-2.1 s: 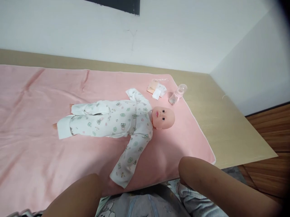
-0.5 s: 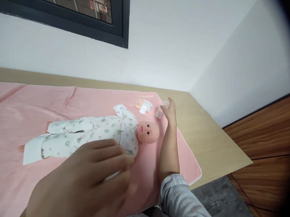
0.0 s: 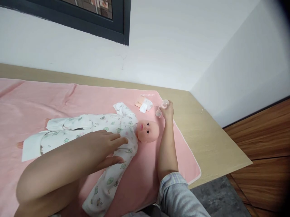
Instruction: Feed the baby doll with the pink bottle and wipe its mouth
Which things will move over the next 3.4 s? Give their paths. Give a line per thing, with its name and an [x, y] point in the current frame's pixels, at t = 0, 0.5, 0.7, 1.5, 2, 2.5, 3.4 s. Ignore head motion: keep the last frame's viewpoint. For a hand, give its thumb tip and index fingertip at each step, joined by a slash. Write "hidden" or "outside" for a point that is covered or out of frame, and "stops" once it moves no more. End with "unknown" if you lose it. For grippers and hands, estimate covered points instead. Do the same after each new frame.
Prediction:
pink baby bottle: [160, 110] [160, 104] [144, 102] [118, 102] [89, 100] [87, 104] hidden
clear bottle cap: [165, 104] [168, 98] [154, 94] [150, 91] [160, 107] [154, 112] [153, 113]
right hand: [161, 108]/[168, 100] [161, 103]/[169, 94] [146, 101]/[155, 86] [139, 97]/[152, 82] [156, 109]/[162, 106] [152, 115]/[158, 108] [150, 113]/[159, 107]

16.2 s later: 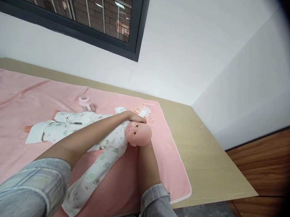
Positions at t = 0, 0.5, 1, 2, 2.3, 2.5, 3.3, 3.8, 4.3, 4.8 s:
white wipe: [143, 113] [143, 113] [143, 113] [137, 111] [130, 118] [129, 125] [130, 128] [131, 126] [131, 124] [132, 128]

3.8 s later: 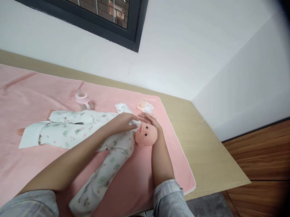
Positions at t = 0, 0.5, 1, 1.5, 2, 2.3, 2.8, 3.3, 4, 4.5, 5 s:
left hand: [134, 126]/[137, 123] [137, 124]/[141, 123] [136, 128]/[141, 132] [139, 127]/[142, 128] [140, 126]/[141, 126] [134, 130]/[137, 134] [136, 129]/[136, 131] [137, 126]/[137, 125] [139, 124]/[141, 125] [139, 128]/[140, 128] unknown

